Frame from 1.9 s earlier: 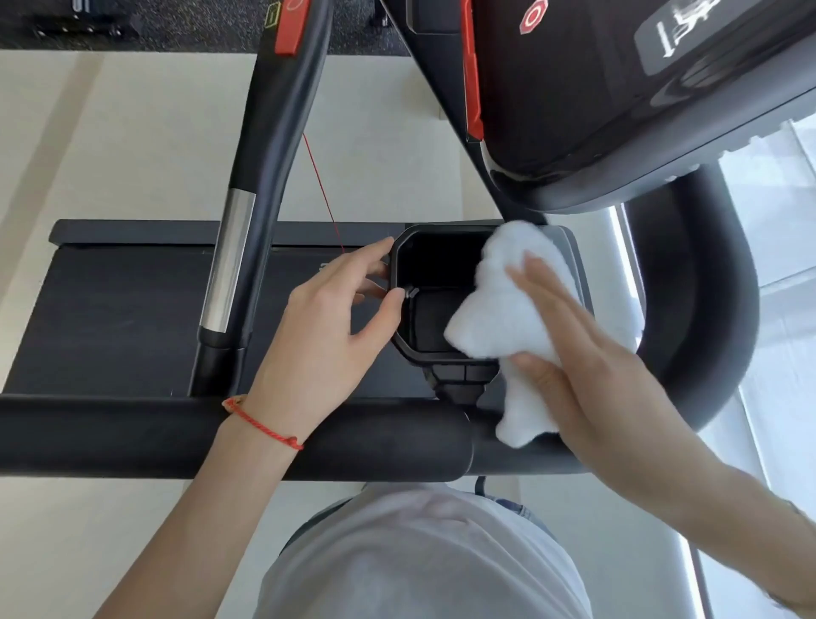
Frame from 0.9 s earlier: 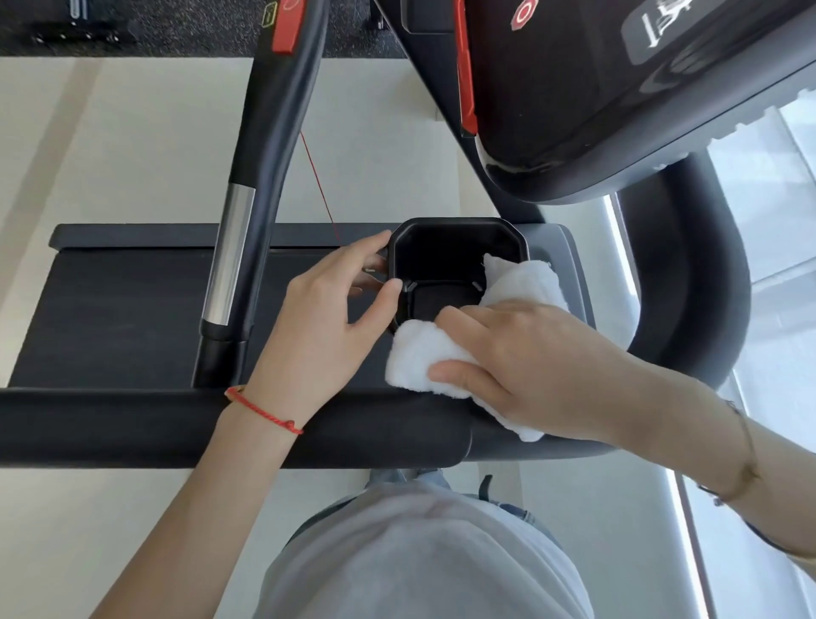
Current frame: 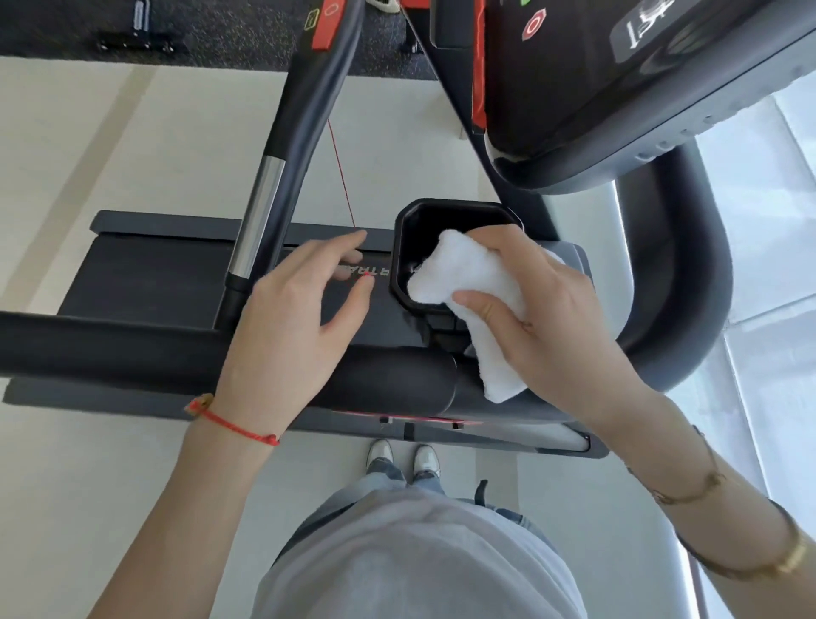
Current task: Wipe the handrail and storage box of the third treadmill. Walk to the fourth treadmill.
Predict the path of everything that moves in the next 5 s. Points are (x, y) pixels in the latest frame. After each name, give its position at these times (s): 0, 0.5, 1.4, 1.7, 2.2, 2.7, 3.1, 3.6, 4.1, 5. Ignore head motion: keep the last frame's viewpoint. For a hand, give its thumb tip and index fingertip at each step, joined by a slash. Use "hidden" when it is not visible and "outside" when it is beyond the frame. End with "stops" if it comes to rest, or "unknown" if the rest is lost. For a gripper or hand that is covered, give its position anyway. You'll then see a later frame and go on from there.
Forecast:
white cleaning cloth: (474, 291) (336, 398) outside outside outside outside outside outside outside outside
left hand: (364, 279)/(364, 232) (197, 439)/(183, 390) outside outside outside outside outside outside outside outside
right hand: (460, 286)/(468, 253) (321, 405)/(309, 356) outside outside outside outside outside outside outside outside

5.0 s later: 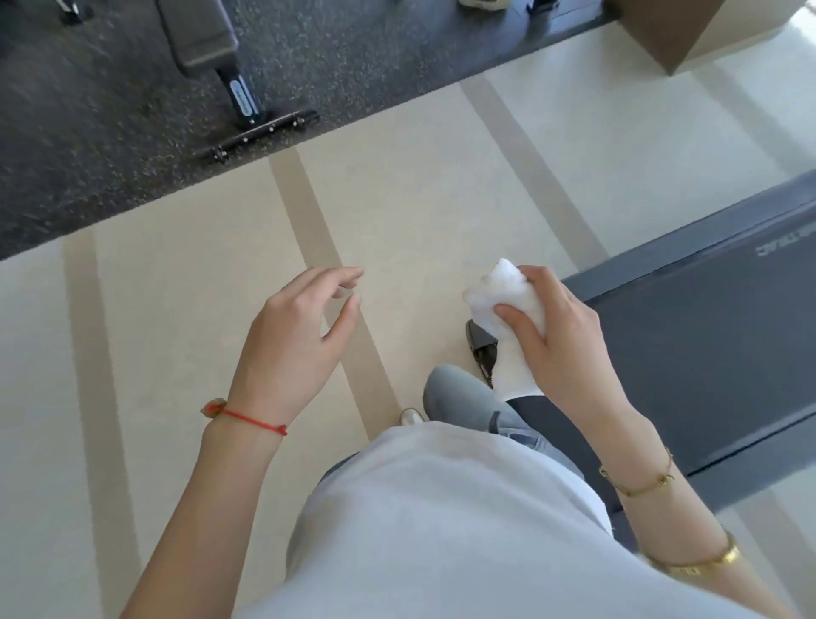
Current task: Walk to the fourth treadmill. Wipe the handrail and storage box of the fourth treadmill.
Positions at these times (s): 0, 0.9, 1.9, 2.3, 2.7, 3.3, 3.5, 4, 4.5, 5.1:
white cleaning cloth: (505, 311) (645, 12) outside outside outside outside outside outside outside outside
left hand: (349, 294)/(358, 274) outside outside outside outside outside outside outside outside outside
right hand: (504, 301)/(509, 282) outside outside outside outside outside outside outside outside outside

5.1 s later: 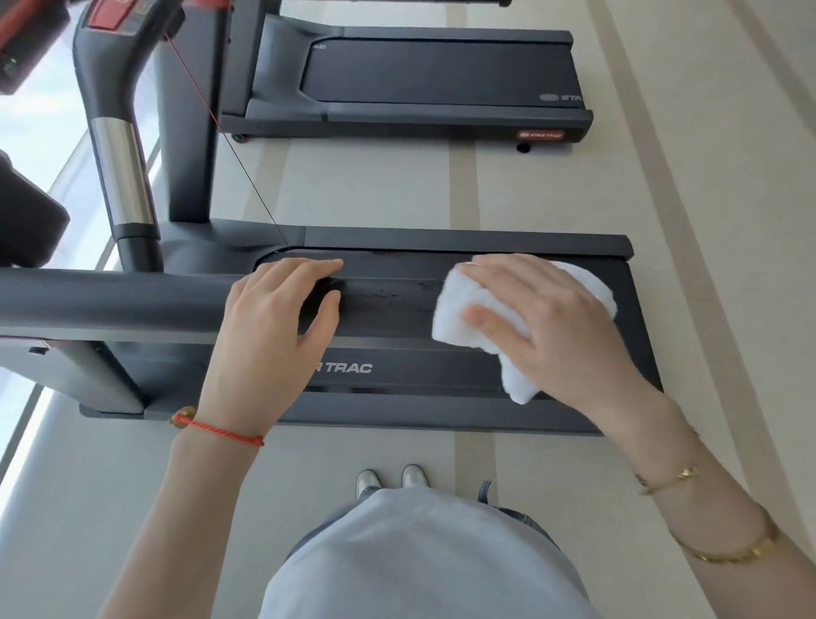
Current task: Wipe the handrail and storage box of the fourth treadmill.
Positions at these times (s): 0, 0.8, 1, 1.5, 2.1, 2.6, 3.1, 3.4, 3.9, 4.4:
white cleaning cloth: (497, 316) (370, 306) (383, 307) (377, 303) (414, 305) (517, 303) (544, 308) (530, 306) (479, 300) (330, 299)
left hand: (328, 296)/(337, 269) (255, 289)/(261, 262) (221, 284)/(229, 260) (203, 287)/(216, 270) (257, 287)/(273, 268) (379, 287)/(387, 277) (388, 285)/(399, 278) (388, 283)/(399, 277) (373, 285)/(382, 258) (158, 291)/(170, 264)
right hand: (472, 301)/(467, 267) (304, 287)/(332, 267) (332, 293)/(349, 272) (327, 261)/(356, 286) (373, 261)/(398, 289) (513, 256)/(509, 292) (549, 281)/(532, 284) (523, 275)/(520, 285) (434, 275)/(454, 286) (271, 293)/(302, 269)

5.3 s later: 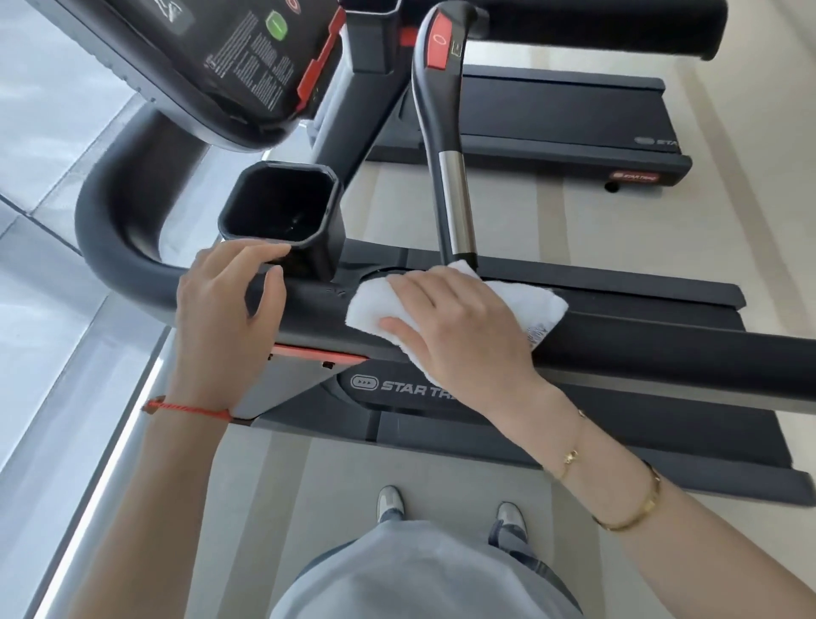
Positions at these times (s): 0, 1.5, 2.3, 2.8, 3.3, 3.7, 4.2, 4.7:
white cleaning cloth: (440, 313) (359, 304) (433, 323) (435, 319) (442, 325) (593, 340) (649, 342) (648, 341)
left hand: (267, 271)/(286, 251) (247, 278)/(261, 271) (248, 280)/(263, 273) (246, 280)/(260, 273) (292, 285)/(308, 272) (439, 292)/(449, 287) (474, 291)/(478, 305) (473, 292)/(472, 305)
right hand: (387, 308)/(405, 282) (311, 281)/(346, 287) (387, 302)/(409, 286) (389, 293)/(416, 298) (390, 304)/(415, 290) (558, 313)/(569, 326) (616, 319)/(622, 329) (614, 316)/(624, 329)

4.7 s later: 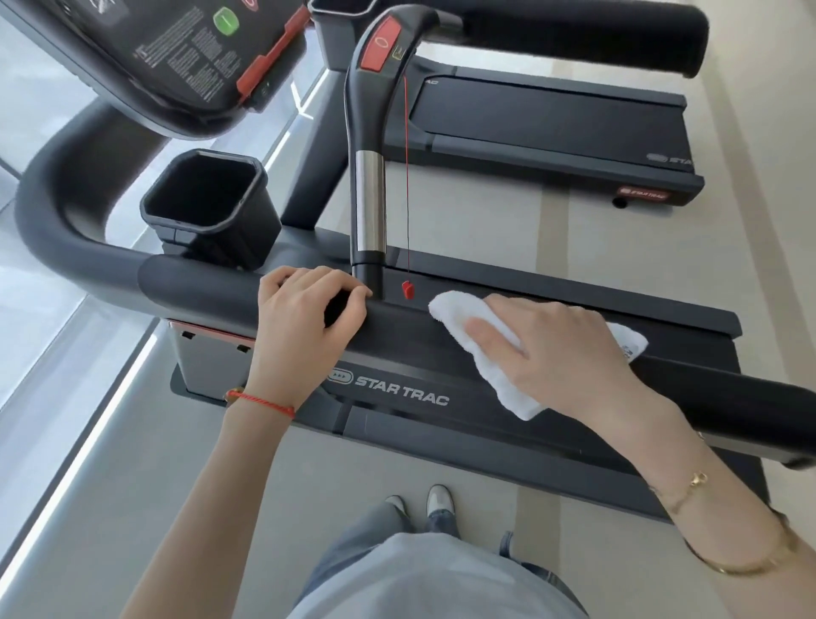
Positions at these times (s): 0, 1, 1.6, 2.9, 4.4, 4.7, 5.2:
white cleaning cloth: (513, 347) (496, 354) (726, 394) outside (766, 413) (682, 382) (490, 336)
left hand: (354, 284)/(361, 298) (368, 291)/(385, 294) (589, 330)/(591, 335) (686, 361)/(676, 373) (650, 358)/(641, 351) (570, 350)/(564, 344) (367, 307)/(372, 296)
right hand: (476, 319)/(499, 334) (462, 323)/(480, 325) (687, 351)/(652, 372) outside/(814, 402) (726, 410)/(704, 360) (641, 390)/(619, 338) (440, 342)/(446, 298)

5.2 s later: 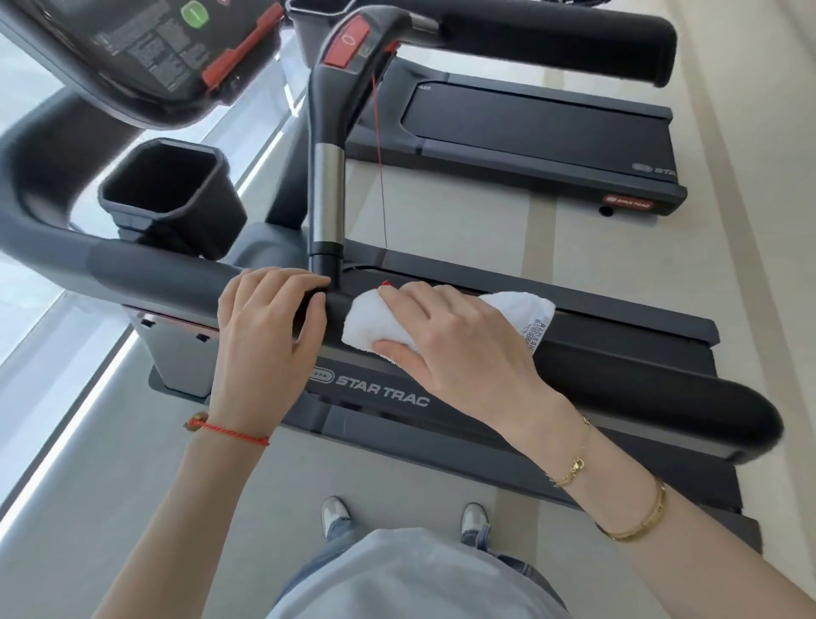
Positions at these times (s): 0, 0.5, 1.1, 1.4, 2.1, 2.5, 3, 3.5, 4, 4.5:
white cleaning cloth: (433, 327) (266, 293) (192, 271) (210, 239) (236, 209) (228, 191) (200, 161) (210, 166) (219, 174) (226, 182)
left hand: (312, 296)/(320, 286) (146, 257)/(165, 245) (79, 218)/(103, 208) (65, 177)/(86, 169) (98, 152)/(121, 142) (111, 163)/(134, 145) (114, 162)/(135, 143) (136, 151)/(152, 129) stops
right hand: (381, 330)/(394, 289) (208, 294)/(234, 248) (140, 279)/(161, 234) (178, 208)/(215, 224) (225, 154)/(236, 198) (206, 147)/(227, 177) (171, 146)/(195, 147) (184, 156)/(207, 155) (204, 160)/(211, 156) (209, 157)/(225, 162)

